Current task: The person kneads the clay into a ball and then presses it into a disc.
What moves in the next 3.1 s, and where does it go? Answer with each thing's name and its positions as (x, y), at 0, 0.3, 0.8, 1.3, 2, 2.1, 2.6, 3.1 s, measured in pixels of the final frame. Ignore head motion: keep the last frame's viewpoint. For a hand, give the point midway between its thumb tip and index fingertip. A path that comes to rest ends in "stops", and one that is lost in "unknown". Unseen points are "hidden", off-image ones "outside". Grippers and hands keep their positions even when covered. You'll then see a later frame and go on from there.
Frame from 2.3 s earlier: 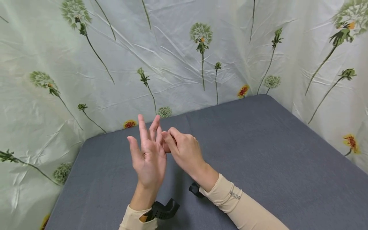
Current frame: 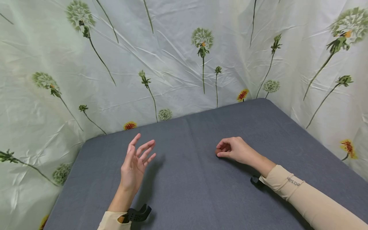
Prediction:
left hand: (134, 139) (133, 139) (143, 142) (181, 176) (173, 179) (172, 178) (165, 177) unknown
right hand: (216, 154) (216, 154) (208, 140) (187, 138) (187, 145) stops

